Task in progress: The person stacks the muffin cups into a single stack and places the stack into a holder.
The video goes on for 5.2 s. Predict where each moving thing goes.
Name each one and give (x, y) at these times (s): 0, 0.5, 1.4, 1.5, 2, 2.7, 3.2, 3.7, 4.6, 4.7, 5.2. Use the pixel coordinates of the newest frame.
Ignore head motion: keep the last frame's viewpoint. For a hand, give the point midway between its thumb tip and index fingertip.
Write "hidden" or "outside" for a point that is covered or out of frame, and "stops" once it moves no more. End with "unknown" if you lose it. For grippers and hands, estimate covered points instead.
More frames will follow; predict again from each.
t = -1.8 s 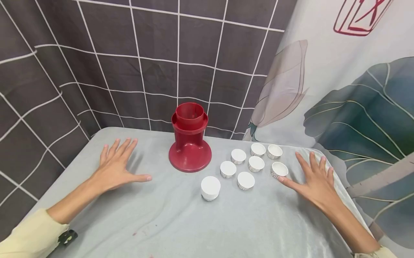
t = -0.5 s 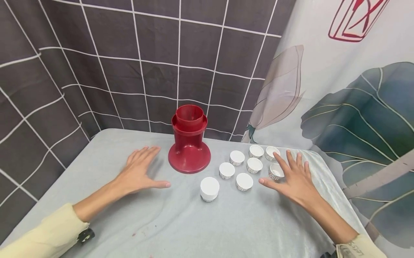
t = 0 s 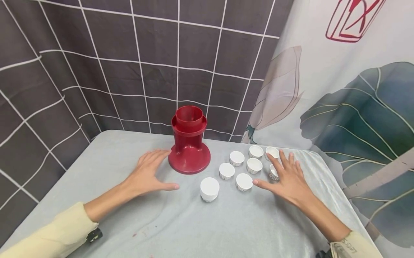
left hand: (176, 168) (181, 170) (189, 176) (190, 176) (194, 178) (204, 182) (210, 183) (214, 186) (215, 188) stops
right hand: (265, 167) (261, 167) (254, 171) (253, 172) (249, 176) (244, 179) (243, 180) stops

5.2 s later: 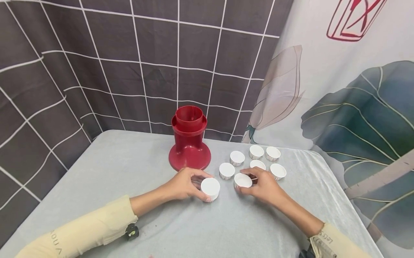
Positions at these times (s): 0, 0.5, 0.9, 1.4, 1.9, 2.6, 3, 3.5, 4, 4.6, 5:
white paper muffin cup: (243, 181) (242, 176) (237, 173) (228, 170) (221, 172) (215, 176) (214, 181) (211, 185) stops
right hand: (242, 182) (241, 177) (236, 174) (226, 171) (219, 173) (213, 178) (212, 183) (210, 187) (211, 189) stops

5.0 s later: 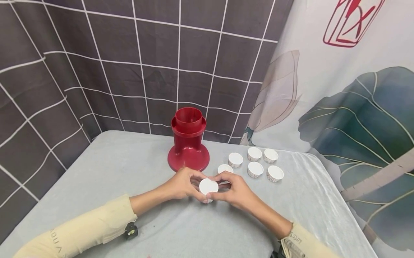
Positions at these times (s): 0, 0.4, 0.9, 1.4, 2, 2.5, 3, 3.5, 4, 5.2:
right hand: (211, 191) (210, 189) (213, 188) (218, 183) (224, 176) (228, 172) (229, 171) (228, 172) (226, 171) (226, 174)

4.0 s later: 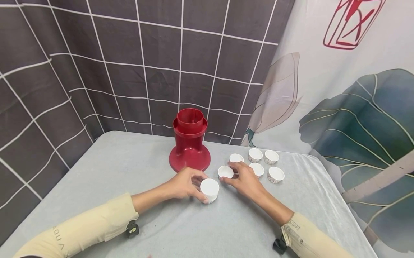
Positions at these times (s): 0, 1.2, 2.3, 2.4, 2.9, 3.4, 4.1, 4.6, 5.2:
white paper muffin cup: (226, 173) (225, 175) (225, 170) (224, 170) (221, 171) (217, 175) (212, 178) (210, 182) (209, 186)
right hand: (227, 172) (227, 175) (225, 171) (224, 171) (221, 172) (217, 176) (213, 179) (210, 183) (209, 188)

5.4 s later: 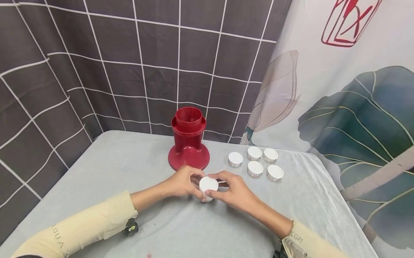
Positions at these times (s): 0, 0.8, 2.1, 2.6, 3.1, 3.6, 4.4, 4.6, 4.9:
right hand: (209, 187) (210, 190) (210, 186) (215, 186) (219, 183) (222, 180) (232, 175) (235, 173) (239, 170)

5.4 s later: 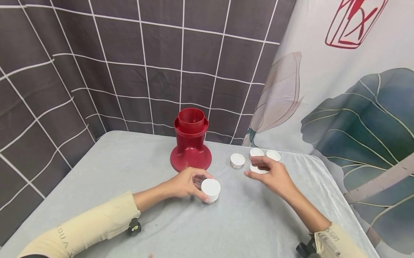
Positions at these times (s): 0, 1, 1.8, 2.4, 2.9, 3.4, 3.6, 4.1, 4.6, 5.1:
white paper muffin cup: (277, 175) (277, 175) (277, 175) (277, 175) (277, 175) (277, 174) (277, 175) (281, 169) (278, 164) (270, 163)
right hand: (251, 166) (268, 162) (277, 165) (279, 169) (278, 172) (278, 174) (277, 173) (280, 166) (278, 162) (270, 161)

